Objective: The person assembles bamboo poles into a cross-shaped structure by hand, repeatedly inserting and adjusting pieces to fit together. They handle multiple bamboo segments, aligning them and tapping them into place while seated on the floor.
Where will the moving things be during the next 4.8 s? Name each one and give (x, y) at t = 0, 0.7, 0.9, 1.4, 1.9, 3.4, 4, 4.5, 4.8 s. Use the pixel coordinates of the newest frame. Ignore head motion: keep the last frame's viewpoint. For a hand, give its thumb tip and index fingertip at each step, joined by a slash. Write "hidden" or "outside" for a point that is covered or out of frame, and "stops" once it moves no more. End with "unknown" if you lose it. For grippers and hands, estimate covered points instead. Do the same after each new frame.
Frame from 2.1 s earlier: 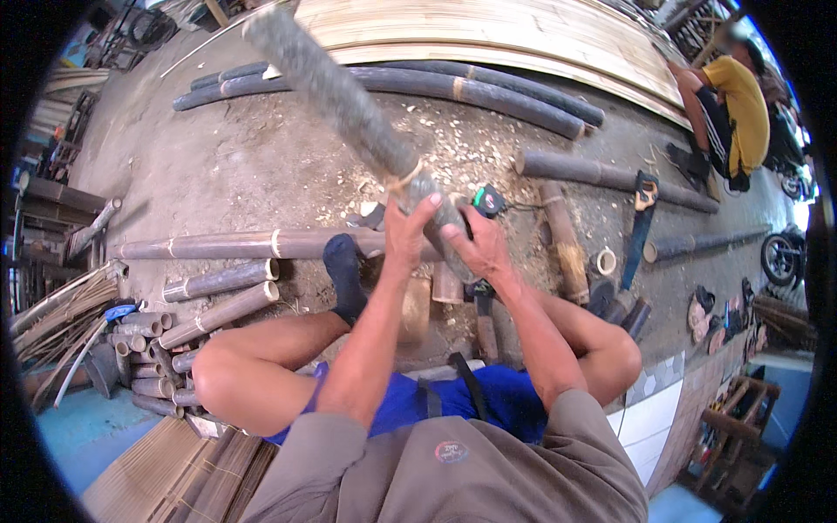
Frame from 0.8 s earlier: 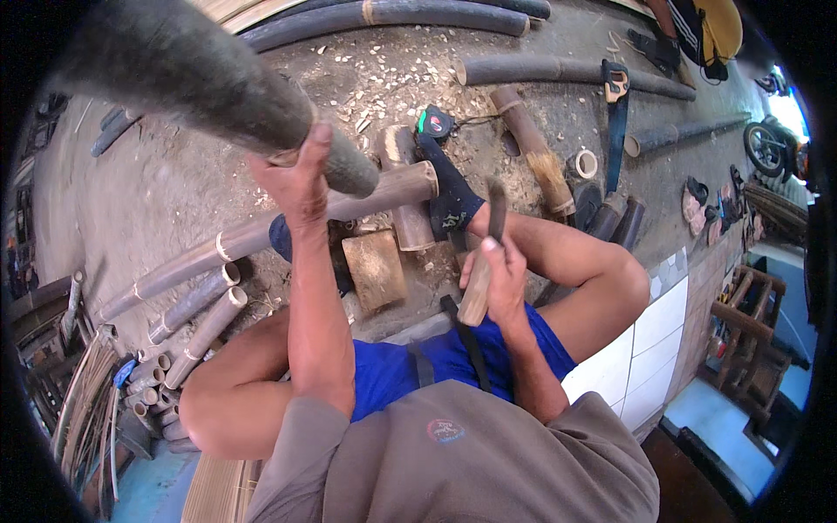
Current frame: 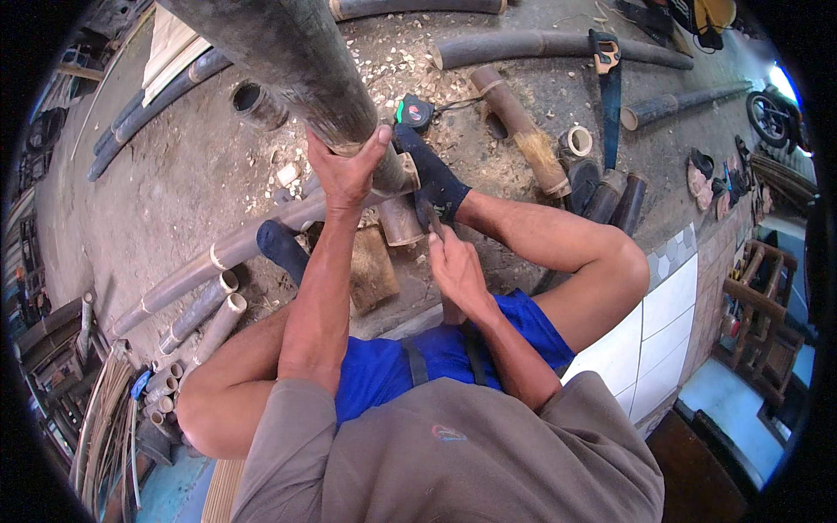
short gray-green bamboo segment: (320, 85) (328, 100) (327, 93) (229, 137) (218, 204) (217, 189) stops
wooden-handled chisel: (442, 255) (400, 236) (412, 278) (438, 304) (417, 254) (195, 99) (478, 171) (464, 158) (462, 157)
frayed brown bamboo mallet: (521, 129) (521, 129) (521, 129) (521, 129) (521, 129) (522, 125) (603, 179) (590, 190) (608, 181)
left hand: (388, 129)/(336, 106) (398, 142)/(339, 112) (393, 135)/(339, 108) (282, 118)/(257, 127) (252, 162)/(221, 172) (199, 79)/(198, 91) (496, 179)/(480, 157) (481, 166)/(468, 145) (482, 162)/(467, 144)
right hand: (432, 236)/(433, 232) (382, 228)/(390, 223) (389, 251)/(395, 251) (418, 289)/(424, 281) (427, 275)/(422, 233) (533, 146)/(553, 118) (574, 305)/(575, 231) (554, 292)/(568, 247) (572, 278)/(596, 240)

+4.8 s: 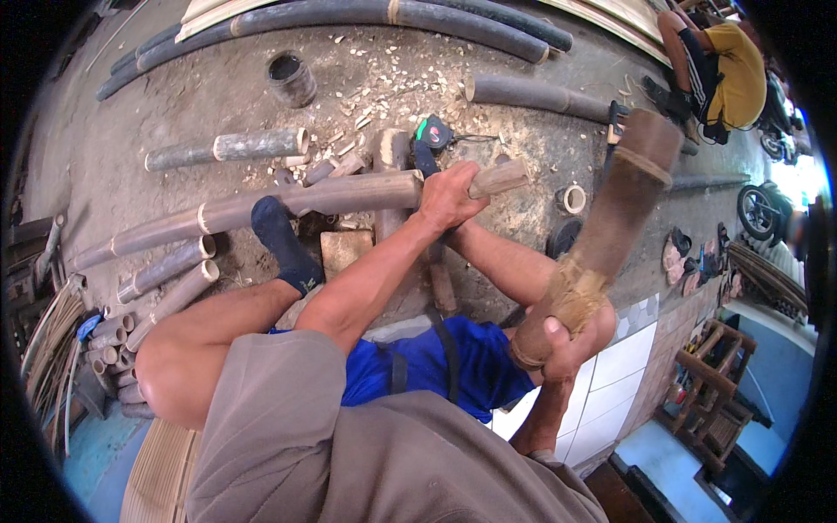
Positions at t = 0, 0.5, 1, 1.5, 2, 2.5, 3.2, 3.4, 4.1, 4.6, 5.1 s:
wooden-handled chisel: (468, 187) (464, 184) (462, 182) (457, 182) (458, 182) (446, 183) (469, 185) (471, 190) (228, 66) (240, 68) (319, 173)
frayed brown bamboo mallet: (599, 242) hidden hidden hidden hidden hidden (568, 244) (558, 244) (506, 218) (529, 206) (484, 223)
left hand: (485, 196)/(476, 177) (478, 193)/(470, 172) (480, 191)/(467, 175) (471, 194)/(458, 179) (472, 193)/(459, 177) (459, 188)/(447, 173) (479, 196)/(466, 180) (483, 197)/(470, 184) (232, 45)/(235, 52) (246, 53)/(235, 61) (332, 157)/(331, 159)

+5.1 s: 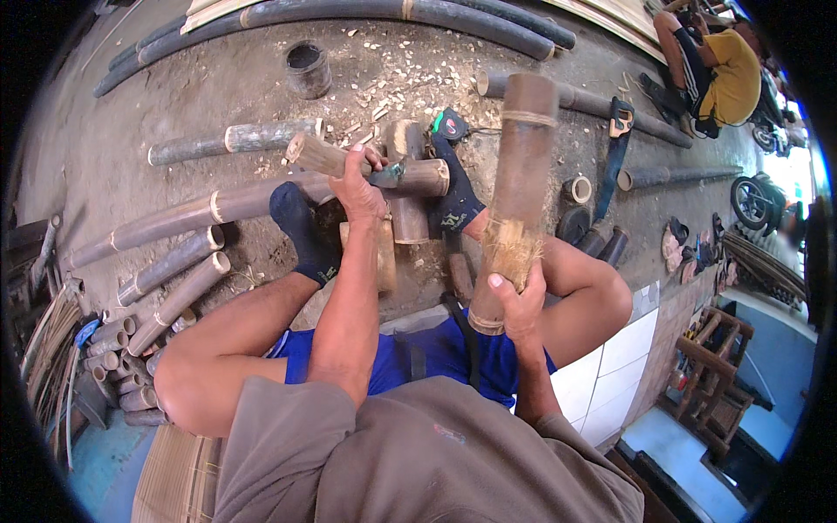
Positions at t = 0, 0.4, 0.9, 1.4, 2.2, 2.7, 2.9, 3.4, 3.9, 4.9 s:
wooden-handled chisel: (343, 162) (347, 168) (348, 168) (351, 168) (355, 168) (364, 170) hidden hidden hidden (391, 158)
frayed brown bamboo mallet: (515, 209) (496, 222) (490, 218) (288, 165) hidden hidden (323, 170) (333, 161) (341, 170) (575, 185)
left hand: (357, 145)/(355, 148) (361, 153)/(356, 155) (370, 155)/(367, 158) (369, 162)/(364, 153) (374, 158)/(373, 152) (381, 160)/(383, 158) (372, 163)/(366, 152) (374, 162)/(364, 147) (380, 159)/(368, 146) (410, 153)/(409, 153)
right hand: (492, 276)/(508, 242) (479, 289)/(498, 253) (477, 286)/(502, 240) (383, 193)/(338, 111) unknown

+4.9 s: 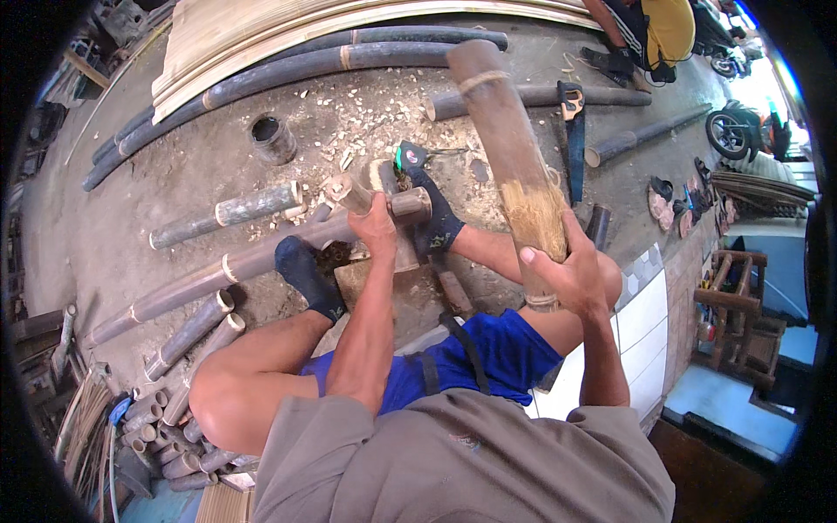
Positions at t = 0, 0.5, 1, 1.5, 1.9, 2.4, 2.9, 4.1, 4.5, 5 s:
wooden-handled chisel: (361, 200) (344, 191) (222, 124) (318, 105) (473, 211) (469, 208) (439, 180) (462, 199) (458, 195) (455, 192)
frayed brown bamboo mallet: (519, 177) (524, 195) (525, 186) (563, 184) (563, 213) (562, 217) (579, 213) (569, 198) (529, 204) (605, 186)
left hand: (376, 191)/(375, 192) (367, 176)/(367, 179) (229, 104)/(228, 114) (341, 105)/(321, 105) (484, 221)/(476, 202) (481, 218)/(472, 198) (448, 185)/(434, 170) (478, 207)/(467, 186) (474, 203)/(462, 186) (472, 197)/(458, 183)
right hand: (524, 249)/(552, 195) (516, 258)/(533, 225) (515, 248)/(533, 219) (528, 258)/(543, 231) (532, 286)/(542, 257) (537, 287)/(545, 259) (549, 286)/(562, 256) (540, 273)/(555, 244) (515, 258)/(547, 234) (584, 232)/(590, 229)

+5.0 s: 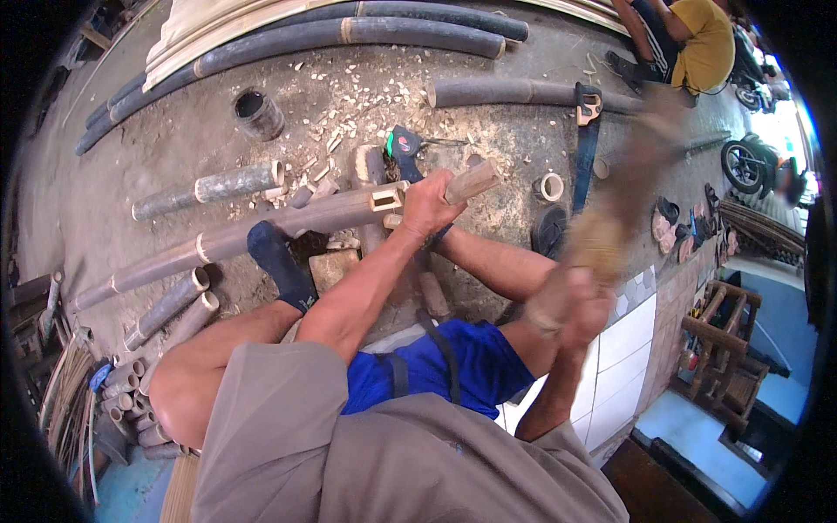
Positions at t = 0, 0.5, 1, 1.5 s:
wooden-handled chisel: (447, 191) (440, 195) (448, 197) (430, 198)
frayed brown bamboo mallet: (612, 216) (686, 250) (553, 236) (518, 236)
left hand: (465, 199)/(451, 182) (455, 205)/(444, 189) (458, 204)/(448, 189) (443, 211)/(433, 196)
right hand: (578, 264)/(586, 258) (668, 271)/(653, 254) (573, 268)/(575, 253) (515, 275)/(519, 252)

